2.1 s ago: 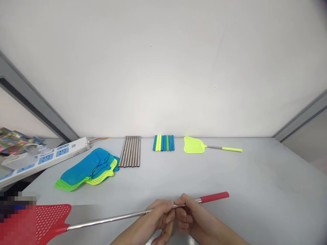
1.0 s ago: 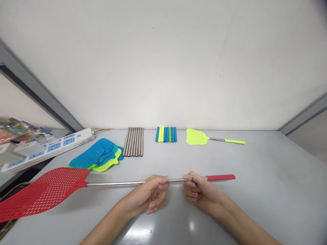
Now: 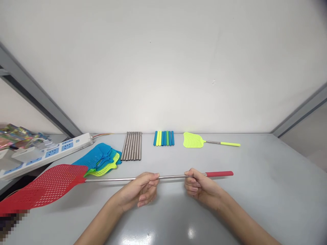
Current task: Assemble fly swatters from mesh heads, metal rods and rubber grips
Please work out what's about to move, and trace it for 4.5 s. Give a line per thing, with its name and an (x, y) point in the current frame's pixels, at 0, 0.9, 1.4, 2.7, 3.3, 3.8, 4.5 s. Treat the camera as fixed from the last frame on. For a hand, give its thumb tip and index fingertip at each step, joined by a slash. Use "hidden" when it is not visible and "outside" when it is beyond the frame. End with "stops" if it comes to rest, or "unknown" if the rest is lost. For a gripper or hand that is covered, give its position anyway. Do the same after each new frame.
red telescopic fly swatter: (123, 179) (122, 178) (123, 177) (131, 169) (129, 170) (127, 166) (127, 166)
left hand: (159, 174)/(150, 188) (157, 173)/(149, 186) (156, 172)/(147, 185) (158, 167)/(152, 183) (186, 166)/(182, 191) (185, 168)/(177, 179) (181, 168)/(172, 178)

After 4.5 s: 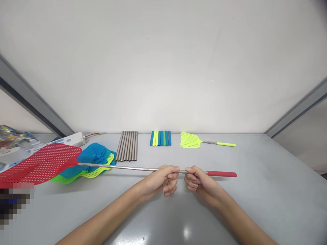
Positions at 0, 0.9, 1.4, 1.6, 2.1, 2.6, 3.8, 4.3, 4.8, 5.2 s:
red telescopic fly swatter: (122, 167) (118, 169) (118, 166) (118, 166) (118, 164) (119, 164) (114, 167) (113, 168) (114, 168) (113, 164)
left hand: (178, 169)/(169, 179) (170, 168)/(160, 179) (166, 165)/(155, 176) (164, 164)/(153, 175) (158, 164)/(146, 174) (151, 163)/(139, 173) (148, 163)/(143, 177) (152, 161)/(152, 180) (147, 162)/(138, 176) (142, 160)/(133, 173)
right hand: (187, 168)/(198, 180) (187, 167)/(198, 176) (191, 167)/(202, 175) (192, 166)/(203, 174) (194, 164)/(205, 172) (196, 163)/(207, 170) (195, 162)/(206, 173) (193, 161)/(203, 175) (196, 161)/(208, 171) (198, 159)/(209, 168)

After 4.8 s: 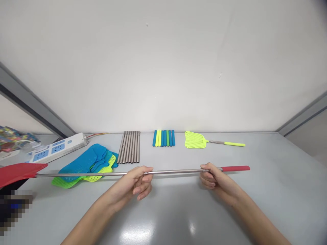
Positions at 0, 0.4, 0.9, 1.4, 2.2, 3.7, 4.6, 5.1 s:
red telescopic fly swatter: (114, 174) (113, 170) (115, 171) (114, 168) (117, 168) (181, 167) (192, 165) (212, 180)
left hand: (150, 167)/(140, 182) (145, 164)/(135, 179) (145, 163)/(133, 178) (141, 162)/(128, 175) (143, 162)/(131, 176) (151, 163)/(156, 167) (142, 160)/(153, 155) (154, 173)/(167, 176)
right hand: (203, 165)/(217, 176) (206, 162)/(218, 173) (207, 162)/(220, 172) (208, 161)/(222, 171) (210, 156)/(220, 172) (200, 165)/(194, 164) (206, 161)/(199, 162) (198, 168)/(187, 181)

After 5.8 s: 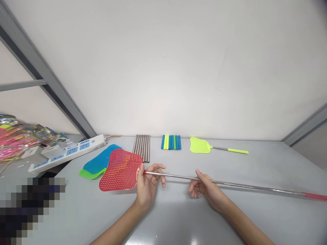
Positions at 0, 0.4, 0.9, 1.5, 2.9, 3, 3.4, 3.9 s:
red telescopic fly swatter: (205, 180) (204, 181) (199, 183) (199, 191) (197, 188) (197, 188) (203, 184) (206, 187)
left hand: (144, 165)/(165, 169) (154, 165)/(165, 175) (166, 173)/(179, 185) (176, 183)/(171, 208) (175, 180)/(175, 203) (174, 179)/(175, 201) (167, 176)/(171, 197) (171, 179)/(176, 204)
right hand: (197, 170)/(190, 193) (196, 171)/(189, 193) (197, 172)/(187, 196) (193, 178)/(184, 212) (192, 177)/(183, 208) (193, 176)/(184, 207) (195, 175)/(188, 202) (195, 176)/(187, 208)

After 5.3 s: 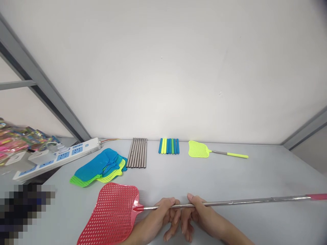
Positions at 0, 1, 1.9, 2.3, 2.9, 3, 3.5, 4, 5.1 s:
red telescopic fly swatter: (211, 203) (205, 186) (206, 186) (206, 185) (211, 190) (212, 192) (212, 196) (213, 200) (213, 203)
left hand: (170, 194)/(177, 224) (164, 177)/(165, 194) (160, 176)/(165, 191) (162, 178)/(167, 193) (168, 188)/(173, 207) (168, 188)/(173, 209) (170, 192)/(176, 214) (173, 193)/(180, 218) (179, 199)/(179, 230)
right hand: (192, 191)/(185, 236) (198, 177)/(203, 196) (200, 177)/(203, 191) (201, 176)/(202, 190) (201, 181)/(203, 206) (200, 182)/(203, 207) (197, 185)/(198, 212) (194, 189)/(195, 217) (188, 193)/(190, 224)

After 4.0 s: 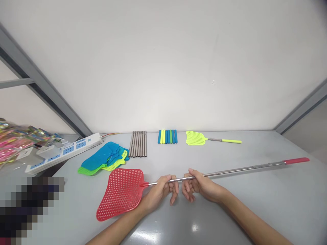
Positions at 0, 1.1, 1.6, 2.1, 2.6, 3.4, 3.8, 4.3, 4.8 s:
red telescopic fly swatter: (205, 176) (206, 178) (202, 174) (207, 171) (213, 172) (217, 175) (219, 172) stops
left hand: (171, 173)/(178, 192) (177, 178)/(177, 201) (175, 172)/(178, 195) (161, 164)/(170, 183) (146, 164)/(163, 173) (152, 159)/(156, 168) (153, 162)/(162, 172) (156, 164)/(164, 175) (159, 166)/(168, 178)
right hand: (189, 169)/(190, 190) (185, 172)/(186, 196) (187, 169)/(185, 190) (193, 163)/(191, 180) (192, 161)/(190, 178) (193, 163)/(190, 179) (195, 161)/(191, 178) (194, 162)/(189, 180) (193, 163)/(188, 181)

